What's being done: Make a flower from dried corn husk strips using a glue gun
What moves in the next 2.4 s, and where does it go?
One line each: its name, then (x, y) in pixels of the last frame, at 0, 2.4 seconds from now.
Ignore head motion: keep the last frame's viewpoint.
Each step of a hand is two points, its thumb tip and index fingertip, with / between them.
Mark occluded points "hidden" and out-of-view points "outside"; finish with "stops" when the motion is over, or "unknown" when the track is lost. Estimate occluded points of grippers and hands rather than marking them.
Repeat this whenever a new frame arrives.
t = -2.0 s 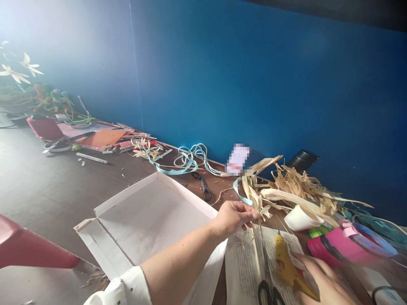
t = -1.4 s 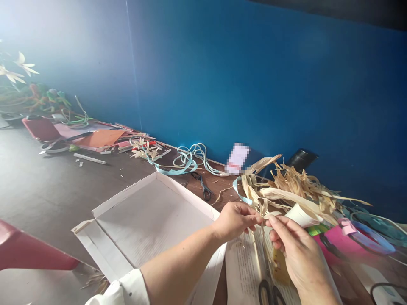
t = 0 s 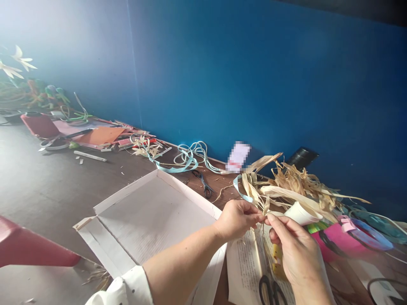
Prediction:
right hand: (269, 214)/(268, 218) (266, 222)/(265, 222)

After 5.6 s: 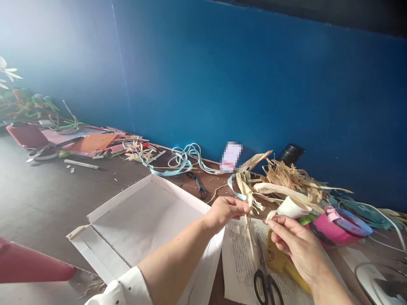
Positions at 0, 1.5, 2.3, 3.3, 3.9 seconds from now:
corn husk flower: (252, 205) (256, 214) stops
corn husk strip: (272, 215) (265, 214) (267, 216) (276, 224) (267, 215)
left hand: (252, 208)/(249, 209) (257, 215)/(258, 216) (256, 216)/(256, 218) (258, 216)/(260, 220) (259, 217)/(260, 219)
right hand: (269, 220)/(269, 224) (273, 212)/(274, 211) (278, 217)/(273, 213) (276, 225)/(277, 227) (268, 216)/(271, 218)

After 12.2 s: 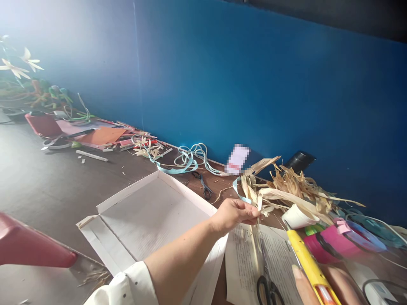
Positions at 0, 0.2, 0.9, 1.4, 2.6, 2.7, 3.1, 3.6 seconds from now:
yellow glue gun: hidden (301, 268) (279, 273) stops
corn husk flower: (258, 210) (260, 206) (261, 210) (264, 213) stops
left hand: (263, 212)/(260, 214) (258, 207)/(257, 210) (262, 214)/(260, 216) (268, 217)/(263, 219) (268, 220)/(265, 219) (268, 219)/(264, 219) stops

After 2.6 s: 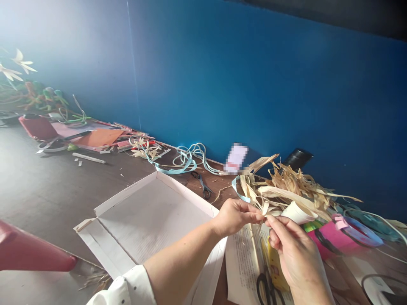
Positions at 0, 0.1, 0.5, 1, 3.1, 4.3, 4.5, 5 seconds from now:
corn husk flower: (265, 212) (264, 212) (266, 210) (265, 211) (257, 204) (262, 213) (265, 219) (266, 215)
corn husk strip: hidden hidden hidden hidden hidden (278, 244) (278, 240) (279, 228)
left hand: (268, 218)/(264, 218) (267, 217)/(263, 217) (266, 214)/(262, 214) (266, 215)/(263, 216) (258, 204)/(251, 203) (265, 222)/(259, 220) (268, 229)/(264, 226) (267, 222)/(263, 222)
right hand: (269, 217)/(269, 220) (271, 217)/(270, 218) (269, 219)/(267, 215) (265, 220)/(263, 216) (246, 240)/(249, 241) (292, 246)/(290, 254) (290, 239)/(288, 244) (304, 227)/(287, 225)

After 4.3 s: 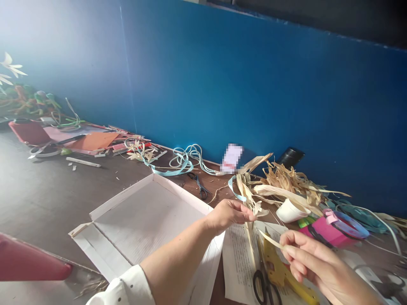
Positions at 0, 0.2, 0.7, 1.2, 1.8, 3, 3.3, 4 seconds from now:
corn husk strip: (272, 241) (272, 236) (273, 225) (268, 220) (269, 221) (268, 219) stops
right hand: (285, 242)/(283, 249) (283, 235)/(282, 239) (295, 223)/(280, 221) (268, 221)/(268, 221) (274, 224)/(273, 223) (272, 219)/(272, 218) stops

